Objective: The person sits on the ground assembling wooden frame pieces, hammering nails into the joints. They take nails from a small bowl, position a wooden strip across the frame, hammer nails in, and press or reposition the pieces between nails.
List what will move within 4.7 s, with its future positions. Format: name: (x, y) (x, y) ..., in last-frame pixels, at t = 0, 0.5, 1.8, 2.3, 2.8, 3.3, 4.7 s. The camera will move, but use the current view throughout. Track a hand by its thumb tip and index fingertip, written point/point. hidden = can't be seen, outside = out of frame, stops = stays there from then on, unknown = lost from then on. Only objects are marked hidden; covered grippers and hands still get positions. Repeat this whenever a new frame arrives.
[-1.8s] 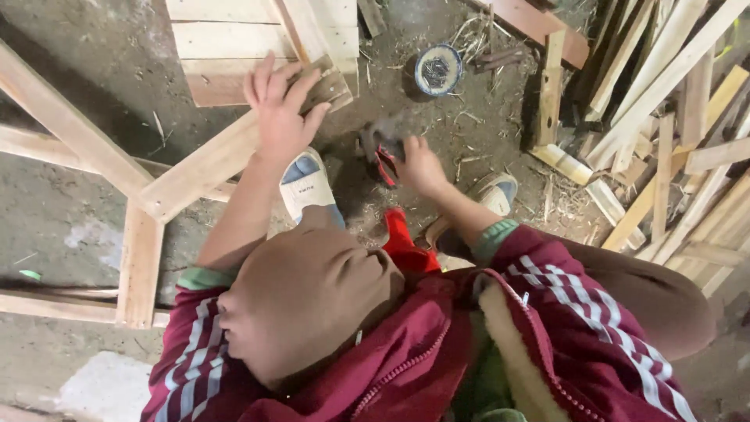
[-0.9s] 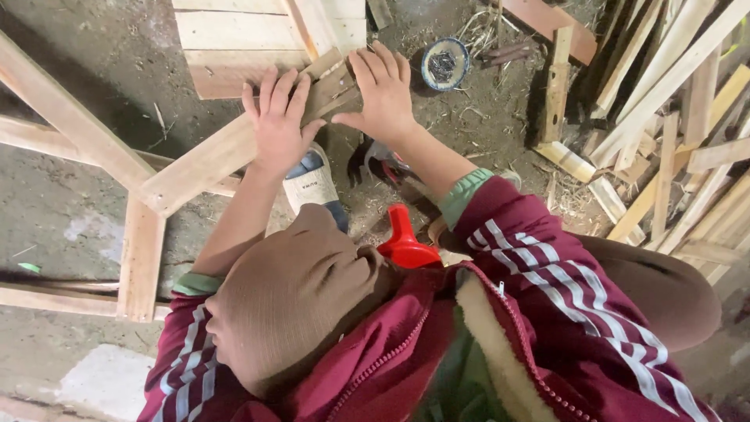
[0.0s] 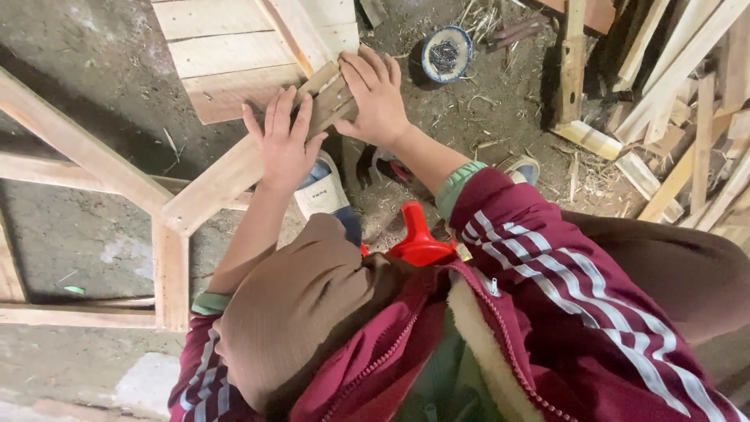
left hand: (324, 134)/(309, 95) (324, 134)/(311, 97) (319, 129)/(317, 102) (335, 133)/(314, 105) (331, 134)/(307, 99) (330, 137)/(311, 99) (328, 130)/(296, 85)
right hand: (336, 117)/(339, 61) (342, 120)/(340, 66) (325, 130)/(337, 67) (353, 65)/(343, 62) (342, 86)/(332, 74) (345, 86)/(332, 77) (339, 135)/(347, 88)

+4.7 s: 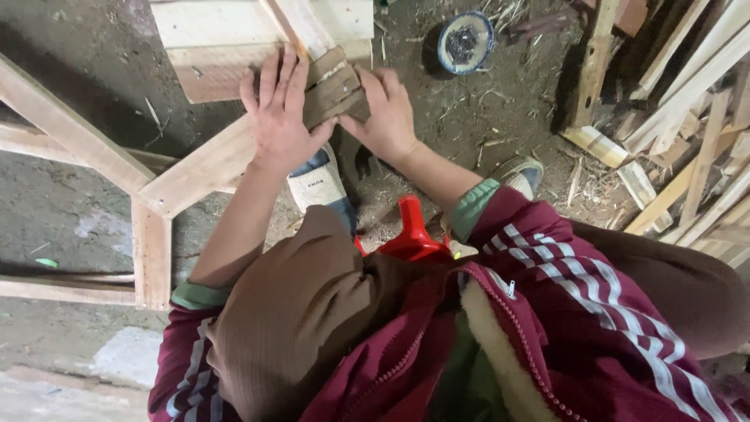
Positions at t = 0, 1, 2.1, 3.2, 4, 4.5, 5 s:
claw hammer: (377, 158) (377, 158) (377, 158) (420, 165) (424, 145) (394, 115) (391, 121)
left hand: (333, 112)/(303, 59) (333, 107)/(306, 69) (338, 114)/(327, 75) (332, 97)/(329, 80) (332, 103)/(335, 78) (334, 117)/(347, 72) (342, 113)/(350, 78)
right hand: (344, 118)/(358, 68) (343, 116)/(360, 73) (344, 116)/(360, 69) (400, 122)/(406, 103) (421, 155)/(426, 134) (395, 125)/(409, 100) (396, 130)/(401, 105)

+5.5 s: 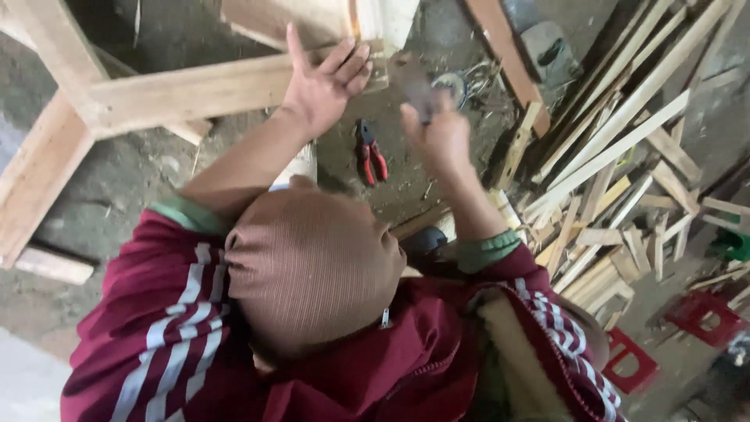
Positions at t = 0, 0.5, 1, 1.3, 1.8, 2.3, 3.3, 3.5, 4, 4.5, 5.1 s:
claw hammer: (420, 94) (424, 113) (409, 144) (383, 171) (392, 176) (392, 176) (392, 176) (382, 180) (433, 164) (448, 124) (427, 119)
left hand: (342, 100)/(370, 68) (351, 85)/(369, 64) (352, 80)/(367, 59) (349, 85)/(369, 61) (356, 84)/(368, 63) (358, 83)/(369, 67) (367, 70)/(369, 63) (366, 74)/(371, 71) (366, 69)/(369, 71) (362, 82)/(375, 74) (375, 71)/(371, 74)
right hand: (410, 113)/(433, 103) (413, 122)/(434, 102) (408, 163)/(416, 146) (381, 179)/(387, 161) (377, 78)/(379, 66) (381, 73)/(381, 66) (384, 158)/(387, 153) (371, 194)/(378, 164) (408, 166)/(416, 153) (420, 130)/(427, 139) (406, 131)/(421, 121)

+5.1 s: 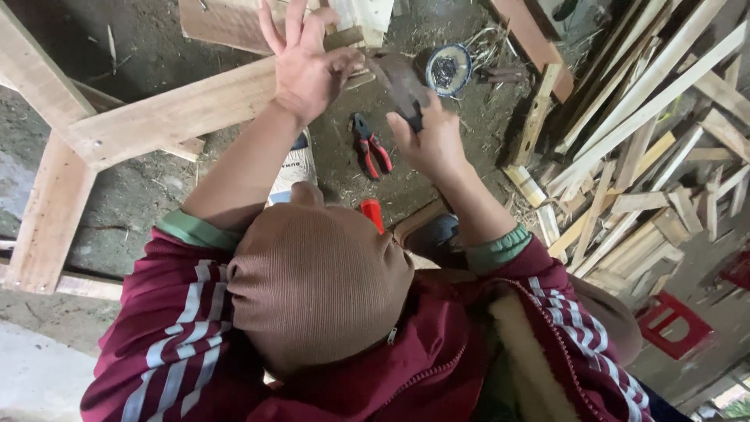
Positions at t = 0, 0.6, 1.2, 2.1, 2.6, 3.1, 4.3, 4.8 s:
claw hammer: (410, 105) (414, 95) (403, 134) (390, 156) stops
wooden strip with split end: (223, 101) (225, 90) (227, 90) (246, 83) (254, 81) (227, 81) (228, 85) (222, 103)
left hand: (360, 52)/(356, 56) (353, 50)/(351, 54) (353, 47)/(355, 39) (237, 56)/(225, 28) (50, 141)/(61, 135) outside/(70, 119) (16, 117)/(40, 100) outside/(28, 137)
right hand: (398, 116)/(414, 102) (398, 113)/(410, 109) (396, 150)/(409, 137) (358, 72)/(378, 27) (358, 72)/(383, 25) (356, 69)/(384, 18) (368, 52)/(384, 22) (373, 55)/(387, 25)

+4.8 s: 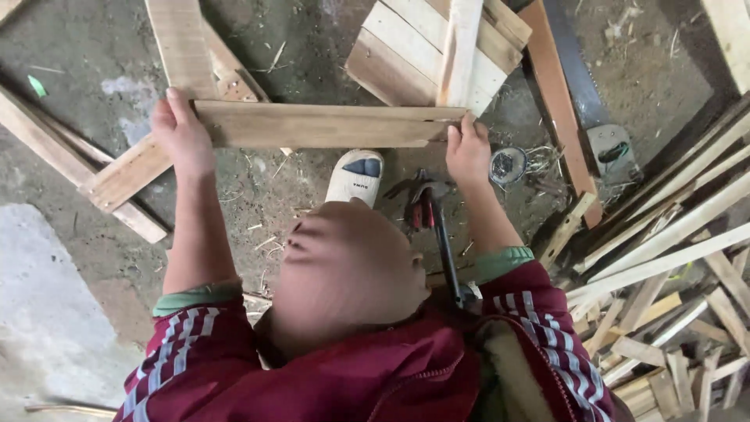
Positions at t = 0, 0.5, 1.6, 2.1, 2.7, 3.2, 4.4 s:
wooden strip with split end: (328, 125) (324, 127) (328, 124) (332, 119) (338, 121) (348, 119) (354, 105)
left hand: (167, 87)/(190, 103) (171, 111)/(192, 128) (174, 111)/(194, 124) (178, 106)/(197, 117) (185, 104)/(208, 98) (224, 105)/(210, 89) (418, 127)/(449, 103)
right hand: (450, 129)/(467, 112) (443, 116)/(460, 97) (448, 126)/(461, 102) (448, 125)/(463, 101) (445, 131)/(458, 108) (446, 131)/(462, 110) (426, 134)/(458, 115)

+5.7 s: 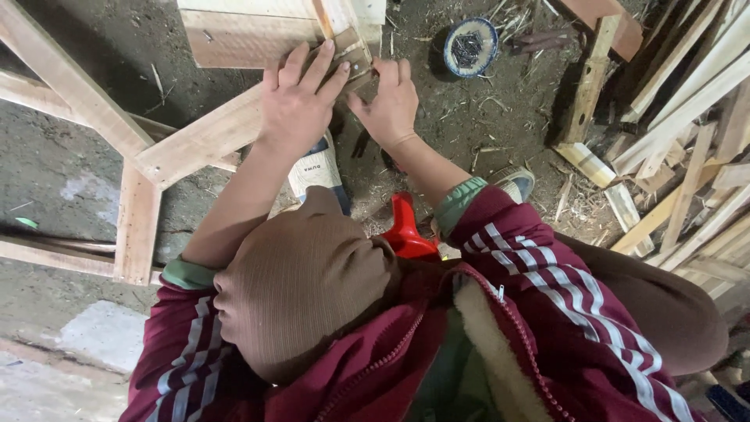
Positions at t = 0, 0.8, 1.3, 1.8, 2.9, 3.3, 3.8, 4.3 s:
claw hammer: (377, 150) (377, 150) (377, 150) (423, 170) (381, 115) (374, 109) (366, 113) (354, 109)
wooden strip with split end: (252, 115) (254, 111) (251, 111) (253, 117) (244, 124) (245, 124) (236, 127) (234, 130)
left hand: (331, 83)/(343, 64) (334, 85)/(346, 61) (330, 86)/(344, 61) (337, 100)/(341, 63) (329, 102)/(341, 66) (326, 110)/(345, 64) (328, 105)/(342, 66) (324, 113)/(340, 69)
right hand: (354, 95)/(377, 60) (351, 94)/(374, 53) (352, 96)/(377, 53) (417, 144)/(430, 140) (382, 117)/(400, 90) (386, 114)/(405, 78) (380, 119)/(385, 93) (382, 111)/(405, 87)

